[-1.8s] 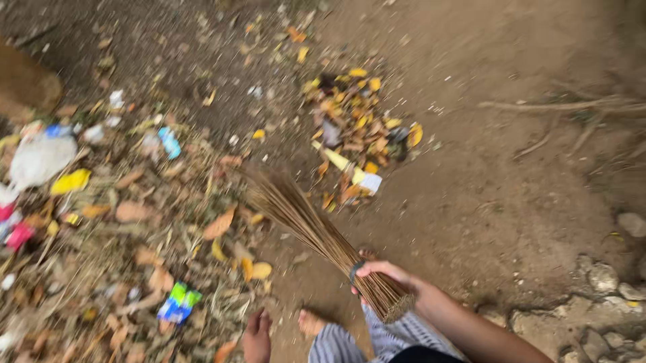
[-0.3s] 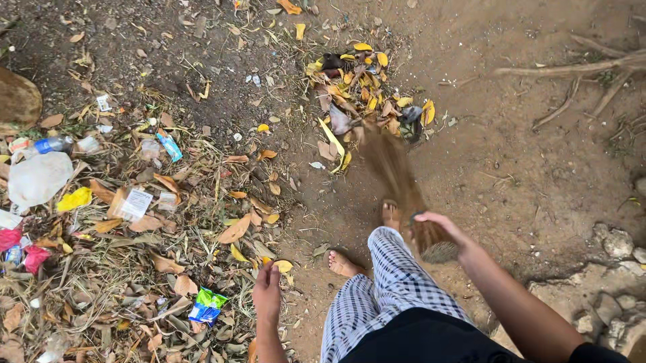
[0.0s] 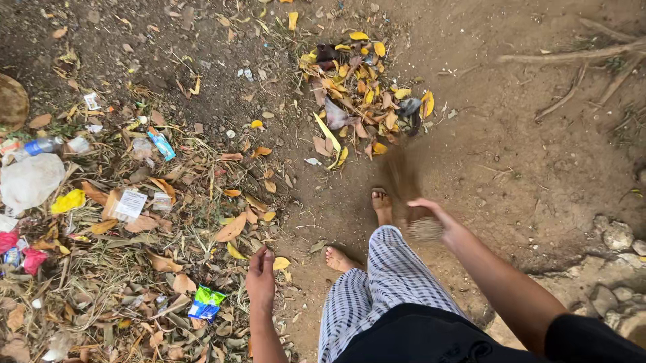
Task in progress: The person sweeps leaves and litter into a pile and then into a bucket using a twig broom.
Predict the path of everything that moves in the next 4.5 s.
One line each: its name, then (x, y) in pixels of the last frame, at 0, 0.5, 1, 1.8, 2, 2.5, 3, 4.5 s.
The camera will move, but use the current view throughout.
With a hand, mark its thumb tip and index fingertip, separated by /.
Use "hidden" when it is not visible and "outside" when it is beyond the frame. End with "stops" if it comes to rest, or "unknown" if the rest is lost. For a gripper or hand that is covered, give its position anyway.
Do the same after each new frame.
twig broom: (407, 192) (310, 194) (472, 123) (354, 154) (325, 161) (458, 85) (364, 129) (394, 66)
small pile of yellow and brown leaves and litter: (360, 93) (360, 93) (360, 93) (369, 61) (370, 55) (370, 55) (348, 49) (348, 26)
long pale yellow strip: (327, 133) (203, 156) (183, 160) stops
left hand: (270, 254)/(265, 248) (295, 251)/(291, 246) (318, 214)/(310, 210) (332, 224)/(322, 223) (336, 218)/(326, 216) (328, 220)/(320, 219) (294, 206)/(288, 204) (344, 132)/(335, 136)
right hand: (412, 206)/(408, 215) (365, 217)/(357, 231) (478, 145)/(467, 154) (398, 178)/(385, 186) (393, 181)/(362, 177) (465, 114)/(457, 123) (381, 150)/(383, 163) (418, 81)/(414, 102)

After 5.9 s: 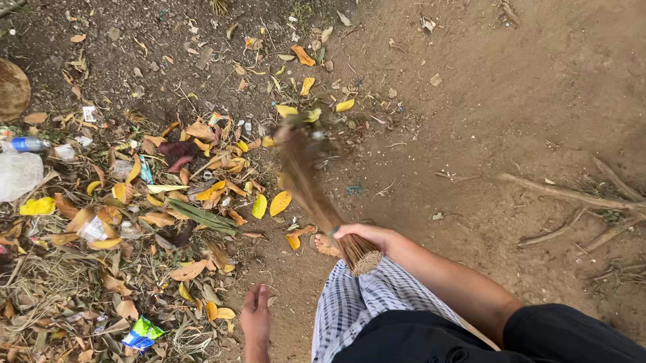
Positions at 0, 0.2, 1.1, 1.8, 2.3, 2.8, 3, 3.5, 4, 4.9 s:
twig broom: (323, 207) (296, 200) (342, 178) (411, 93) (374, 108) (380, 67) (459, 5) (387, 15) outside (220, 41)
small pile of yellow and brown leaves and litter: (227, 166) (216, 157) (197, 167) (197, 167) (197, 167) (197, 167) (197, 167) (197, 167) (197, 167) (106, 82)
left hand: (264, 286)/(258, 281) (256, 275)/(252, 270) (260, 273)/(254, 269) (314, 207)/(305, 206) (309, 214)/(303, 213) (305, 183)/(298, 181) (297, 171)/(291, 170) (327, 108)/(319, 111) (315, 88)/(308, 94) (284, 142)/(278, 148)
right hand: (337, 233)/(336, 246) (347, 232)/(343, 246) (356, 202)/(358, 212) (446, 114)/(441, 129) (395, 134)/(391, 142) (429, 87)/(418, 104) (465, 23)/(460, 41) (400, 35)/(401, 54) outside/(405, 1) (263, 21)/(276, 50)

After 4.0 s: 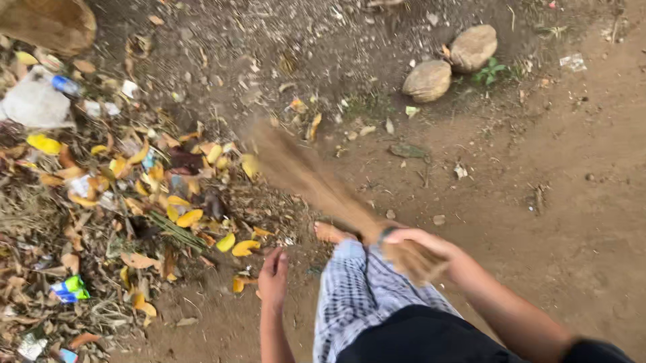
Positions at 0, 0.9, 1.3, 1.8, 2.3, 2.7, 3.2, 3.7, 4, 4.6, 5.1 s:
twig broom: (343, 202) (214, 204) (230, 236) (238, 228) (246, 228) (217, 228) (211, 230) (226, 252) (249, 251) (195, 263) (223, 290)
small pile of yellow and brown leaves and litter: (177, 187) (99, 205) (67, 229) (124, 239) (124, 239) (122, 248) (125, 256) (113, 265) (113, 265) (114, 279) (116, 290)
left hand: (283, 256)/(280, 249) (236, 279)/(233, 273) (237, 291)/(235, 286) (293, 324)/(291, 320) (302, 305)/(299, 303) (313, 309)/(312, 308) (314, 309)/(311, 307) (272, 332)/(266, 334) (251, 331)/(244, 331) (296, 342)/(292, 343) outside
right hand: (393, 238)/(387, 247) (252, 218)/(259, 229) (271, 228)/(274, 227) (247, 220)/(255, 215) (252, 205)/(270, 209) (231, 216)/(247, 214) (224, 223)/(239, 211) (237, 231)/(258, 226) (246, 239)/(263, 230) (218, 245)/(234, 227) (213, 279)/(227, 262)

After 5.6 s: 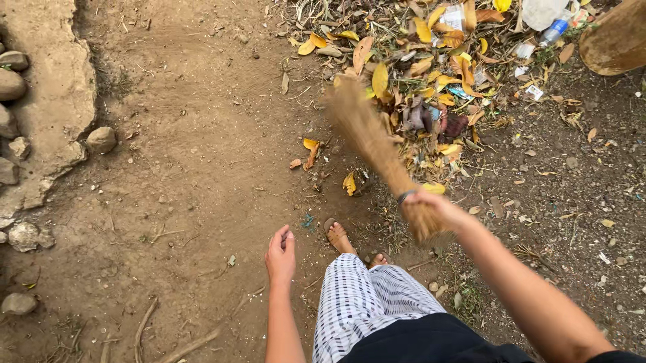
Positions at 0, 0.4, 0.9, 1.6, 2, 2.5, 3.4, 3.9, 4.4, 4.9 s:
twig broom: (384, 159) (323, 207) (401, 136) (418, 172) (380, 193) (376, 176) (355, 214) (418, 96) (387, 129) (427, 26)
small pile of yellow and brown leaves and litter: (424, 101) (417, 99) (418, 92) (425, 99) (416, 103) (416, 103) (416, 103) (416, 58) (427, 38) (444, 34)
left hand: (290, 235)/(286, 228) (269, 233)/(266, 225) (279, 238)/(276, 230) (290, 225)/(288, 217) (282, 240)/(280, 233) (278, 245)/(274, 237) (286, 230)/(283, 223) (289, 187)/(287, 182) (300, 138)/(298, 133) (299, 111)/(297, 108)
right hand: (406, 198)/(399, 193) (336, 209)/(339, 209) (417, 165)/(412, 173) (433, 190)/(431, 193) (409, 214)/(403, 225) (397, 179)/(396, 185) (375, 216)/(373, 227) (438, 102)/(436, 113) (417, 134)/(407, 155) (443, 39)/(440, 53)

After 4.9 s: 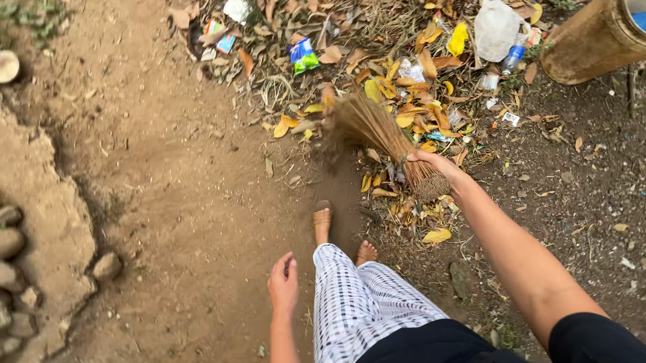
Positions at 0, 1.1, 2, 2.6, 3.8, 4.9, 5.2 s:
twig broom: (392, 146) (425, 270) (503, 298) (487, 268) (482, 204) (461, 170) (473, 106)
small pile of yellow and brown leaves and litter: (409, 131) (412, 120) (412, 120) (412, 120) (412, 120) (412, 120) (431, 74)
left hand: (293, 262)/(290, 254) (335, 155)/(336, 150) (400, 174)/(400, 168) (395, 198)/(393, 191) (393, 190)/(390, 182) (375, 147)/(373, 142) (361, 153)/(357, 146)
right hand: (411, 160)/(411, 165) (430, 259)/(417, 262) (481, 327)/(459, 317) (468, 268)/(446, 266) (474, 205)/(453, 209) (466, 160)/(446, 168) (488, 131)/(459, 140)

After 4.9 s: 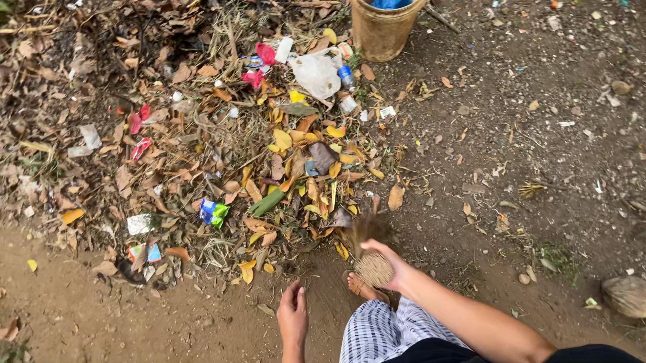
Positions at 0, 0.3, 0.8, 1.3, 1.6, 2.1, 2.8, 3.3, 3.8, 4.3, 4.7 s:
twig broom: (370, 252) (333, 206) (379, 239) (333, 160) (346, 147) (382, 183) (419, 111) (362, 108) (387, 76) (401, 143) (306, 85)
small pile of yellow and brown leaves and litter: (308, 171) (300, 158) (288, 148) (286, 144) (274, 140) (286, 141) (271, 112) (261, 121) (232, 74) (246, 79) (251, 69)
long pale yellow strip: hidden (295, 152) (300, 135) (300, 135) (300, 135) (300, 135) (304, 109) (289, 115) (195, 36) (214, 45) (214, 45)
light blue wrapper: (352, 163) (352, 163) (352, 163) (352, 163) (352, 163) (352, 163) hidden hidden (323, 107) (330, 103) hidden
left hand: (301, 289)/(297, 282) (296, 300)/(291, 292) (318, 273)/(312, 269) (362, 311)/(354, 308) (356, 288)/(348, 286) (368, 306)/(359, 305) (353, 250)/(344, 250) (311, 232)/(304, 230) (284, 192)/(281, 190) (281, 178)/(279, 175) (281, 184)/(280, 183)
right hand: (365, 245)/(361, 255) (356, 222)/(349, 231) (426, 236)/(416, 243) (351, 166)/(342, 158) (408, 164)/(380, 143) (393, 176)/(393, 183) (463, 110)/(455, 124) (373, 107)/(372, 112) (442, 99)/(437, 116) (394, 147)/(392, 168) (341, 122)/(338, 117)

